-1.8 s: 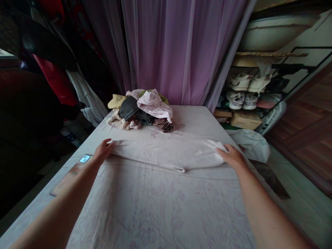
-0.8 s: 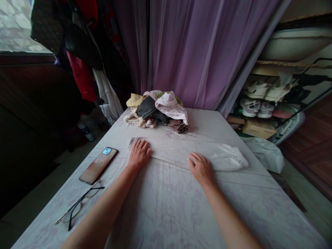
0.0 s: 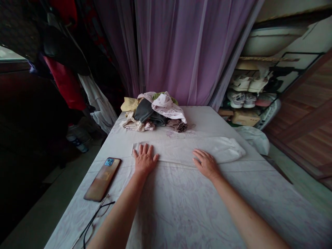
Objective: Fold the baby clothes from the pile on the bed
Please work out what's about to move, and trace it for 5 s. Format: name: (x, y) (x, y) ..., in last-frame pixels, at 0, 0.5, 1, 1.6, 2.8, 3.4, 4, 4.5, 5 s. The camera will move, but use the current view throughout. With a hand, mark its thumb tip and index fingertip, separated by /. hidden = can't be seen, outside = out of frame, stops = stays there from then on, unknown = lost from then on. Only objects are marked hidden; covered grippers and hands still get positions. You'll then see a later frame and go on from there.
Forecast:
left hand: (157, 154)/(152, 146) (156, 154)/(153, 147) (155, 154)/(152, 147) (153, 154)/(150, 147) (159, 157)/(156, 149) (176, 162)/(178, 158) (175, 163)/(176, 161) (176, 162)/(174, 164) (176, 163)/(175, 164)
right hand: (194, 158)/(191, 153) (194, 158)/(191, 152) (193, 161)/(189, 156) (194, 164)/(190, 162) (194, 166)/(189, 162) (191, 165)/(189, 168) (192, 163)/(190, 166) (192, 164)/(191, 167) (192, 149)/(188, 149)

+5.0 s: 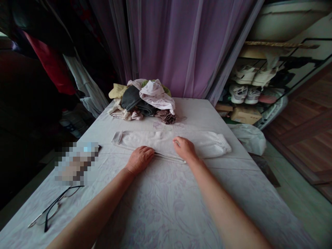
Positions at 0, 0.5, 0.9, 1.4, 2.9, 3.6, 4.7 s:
left hand: (154, 154)/(154, 155) (154, 154)/(155, 155) (154, 155)/(155, 156) (153, 154)/(155, 153) (159, 161)/(160, 148) (121, 141)/(117, 135) (142, 138)/(137, 130)
right hand: (175, 142)/(172, 141) (168, 132)/(168, 133) (169, 130)/(170, 131) (171, 138)/(168, 138) (174, 168)/(169, 157) (175, 163)/(171, 156) (199, 141)/(201, 134)

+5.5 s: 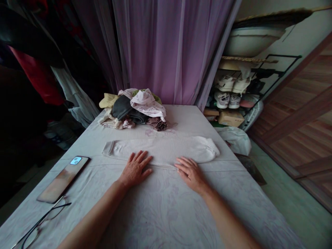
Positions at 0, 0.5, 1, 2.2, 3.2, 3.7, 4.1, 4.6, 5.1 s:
left hand: (152, 170)/(153, 157) (179, 179)/(182, 169) (179, 178)/(182, 165) (179, 178)/(181, 165) (177, 175)/(179, 164) (135, 149)/(132, 141) (135, 149)/(132, 141) (134, 149)/(132, 142) (143, 163)/(145, 157)
right hand: (179, 169)/(173, 165) (194, 163)/(189, 162) (210, 153)/(208, 149) (213, 148)/(214, 152) (190, 148)/(192, 141) (190, 147)/(191, 141) (175, 152)/(175, 145) (176, 168)/(173, 165) (177, 166)/(175, 169)

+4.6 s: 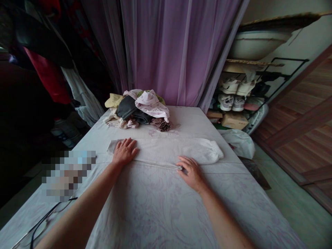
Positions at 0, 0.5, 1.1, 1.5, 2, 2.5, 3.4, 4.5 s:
white ribbed baby pants: (165, 152) (164, 152) (165, 152) (167, 152) (168, 153) (169, 151) (180, 151) (182, 150)
left hand: (137, 148)/(135, 142) (145, 162)/(147, 157) (144, 158)/(145, 150) (122, 149)/(117, 143) (117, 148)/(109, 144) (115, 144)/(107, 138) (149, 141)/(149, 138) (176, 153)/(177, 150)
right hand: (178, 168)/(175, 165) (179, 167)/(177, 169) (173, 173)/(169, 165) (176, 168)/(172, 163) (176, 168)/(172, 163) (177, 169)/(172, 163) (179, 167)/(173, 163) (185, 162)/(180, 160)

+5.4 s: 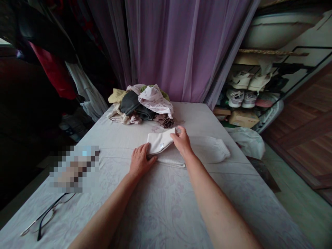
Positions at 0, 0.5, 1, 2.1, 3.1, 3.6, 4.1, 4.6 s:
left hand: (154, 156)/(150, 144) (145, 156)/(148, 145) (152, 156)/(152, 149) (149, 139)/(150, 134) (153, 140)/(151, 139) (151, 140)/(151, 139) (152, 140)/(151, 139) (151, 138)/(152, 134)
right hand: (170, 132)/(175, 124) (177, 139)/(181, 129) (179, 149)/(181, 139) (179, 150)/(180, 143) (179, 150)/(180, 142) (180, 149)/(178, 145) (175, 142)/(177, 145) (176, 142)/(179, 136)

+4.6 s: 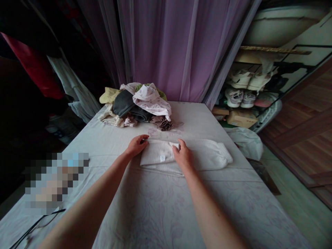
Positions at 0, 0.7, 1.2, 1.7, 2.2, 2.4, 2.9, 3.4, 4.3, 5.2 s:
white ribbed baby pants: (185, 155) (185, 155) (185, 155) (183, 154) (184, 153) (183, 153) (183, 155) (184, 156) (165, 150) (180, 149)
left hand: (147, 142)/(149, 138) (158, 152)/(159, 143) (160, 155)/(160, 145) (151, 153)/(151, 143) (150, 153)/(150, 143) (150, 153)/(150, 143) (147, 150)/(144, 142) (149, 151)/(145, 156) (145, 133)/(143, 128) (170, 155)/(169, 145)
right hand: (175, 146)/(177, 140) (173, 148)/(177, 140) (164, 153)/(162, 144) (161, 149)/(161, 142) (159, 152)/(160, 143) (165, 152)/(166, 144) (188, 155)/(186, 150) (190, 164)/(186, 157) (178, 157)/(174, 151) (196, 151)/(198, 140)

